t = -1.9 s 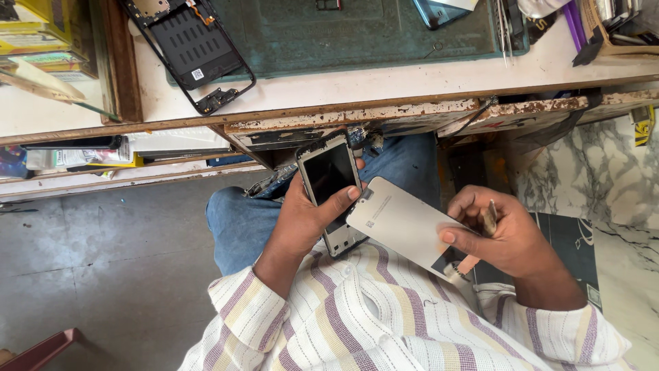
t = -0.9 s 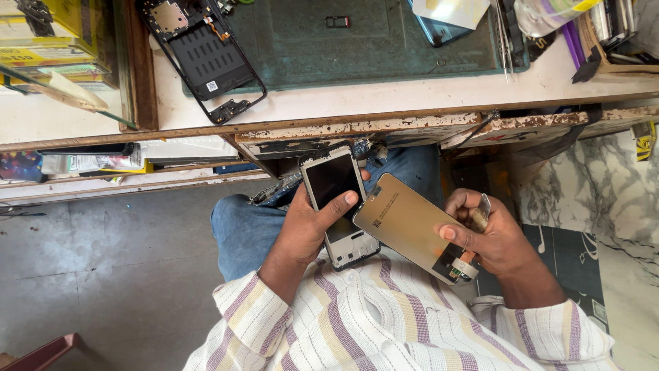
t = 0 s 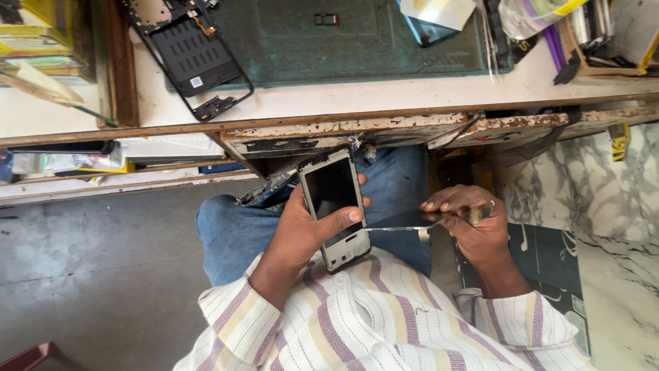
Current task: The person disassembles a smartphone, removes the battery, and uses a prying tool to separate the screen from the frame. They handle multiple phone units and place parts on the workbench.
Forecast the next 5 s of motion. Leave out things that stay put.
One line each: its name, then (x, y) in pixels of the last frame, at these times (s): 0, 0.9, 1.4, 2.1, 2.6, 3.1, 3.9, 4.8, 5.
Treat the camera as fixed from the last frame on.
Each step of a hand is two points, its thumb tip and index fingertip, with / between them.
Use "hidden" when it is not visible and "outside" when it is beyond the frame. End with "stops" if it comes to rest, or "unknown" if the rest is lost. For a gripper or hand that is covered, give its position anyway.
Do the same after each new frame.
silver phone frame with dark centre: (335, 208) (332, 207) (332, 178) (321, 74) stops
phone display panel with flex cable: (404, 220) (434, 184) (435, 169) (440, 157) (437, 165) (428, 172) (385, 201) stops
small metal prying tool: (478, 212) (507, 233) (503, 200) (494, 191) (492, 196) (490, 199) (447, 193) (441, 186) (438, 189)
left hand: (360, 213)/(350, 175) (349, 196)/(346, 171) (314, 152)/(323, 128) (293, 36)/(279, 25) (301, 66)/(289, 47) (319, 122)/(274, 71) (381, 189)/(387, 160) (383, 208)/(400, 158) (387, 207)/(403, 159)
right hand: (438, 218)/(446, 210) (469, 199)/(480, 203) (460, 191)/(476, 190) (464, 173)/(466, 180) (460, 185)/(471, 188) (451, 191)/(461, 191) (401, 187)/(409, 173) (395, 198)/(403, 186) (394, 199)/(404, 189)

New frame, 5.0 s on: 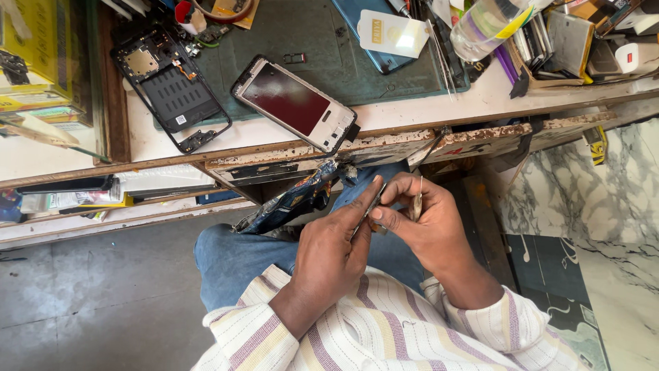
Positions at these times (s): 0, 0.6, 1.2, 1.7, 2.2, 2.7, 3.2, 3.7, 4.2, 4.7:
phone display panel with flex cable: (368, 214) (375, 232) (388, 227) (390, 224) (380, 229) (378, 235) (385, 242) (380, 239) (370, 242) (373, 256)
small metal prying tool: (417, 202) (408, 237) (434, 247) (454, 220) (434, 233) (434, 243) (448, 250) (460, 242) (436, 212) (427, 227)
left hand: (370, 222)/(379, 175) (370, 226)/(380, 190) (397, 260)/(396, 176) (414, 269)/(387, 168) (399, 266)/(392, 179) (399, 272)/(395, 187) (404, 282)/(403, 191) (396, 278)/(397, 181) (368, 275)/(392, 202) (378, 294)/(387, 222)
right hand: (376, 214)/(385, 204) (376, 209)/(378, 195) (399, 207)/(408, 201) (401, 221)/(412, 194) (392, 215)/(414, 195) (397, 209)/(412, 201) (403, 218)/(422, 209) (405, 221)/(420, 204) (406, 235)/(401, 226) (409, 238)/(401, 242)

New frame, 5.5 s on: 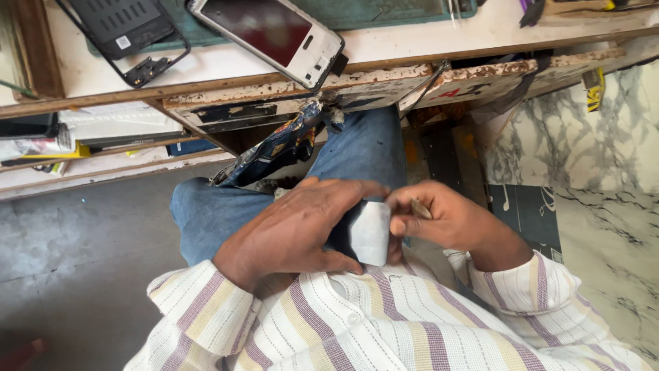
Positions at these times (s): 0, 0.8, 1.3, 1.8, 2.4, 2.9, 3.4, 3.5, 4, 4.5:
phone display panel with flex cable: (357, 232) (369, 235) (353, 221) (317, 260) (325, 254) (327, 253) (335, 255) (336, 257) (330, 254) (335, 247)
small metal prying tool: (420, 209) (426, 213) (408, 201) (419, 184) (412, 186) (430, 172) (416, 174) (415, 176) (429, 150) (419, 163)
left hand: (357, 281)/(383, 191) (381, 171)/(360, 202) (355, 154)/(341, 193) (361, 201)/(357, 186) (357, 182)/(360, 176) (356, 173)/(357, 179) (366, 177)/(367, 180) (367, 178)/(365, 184) (364, 174)/(348, 189) (359, 170)/(352, 170)
right hand: (398, 228)/(386, 234) (398, 226)/(395, 236) (388, 207)/(377, 223) (384, 191)/(374, 193) (370, 179)/(377, 170) (393, 164)/(388, 160) (381, 174)/(378, 169) (382, 172)/(379, 169) (399, 146)/(387, 149) (378, 169)/(375, 158)

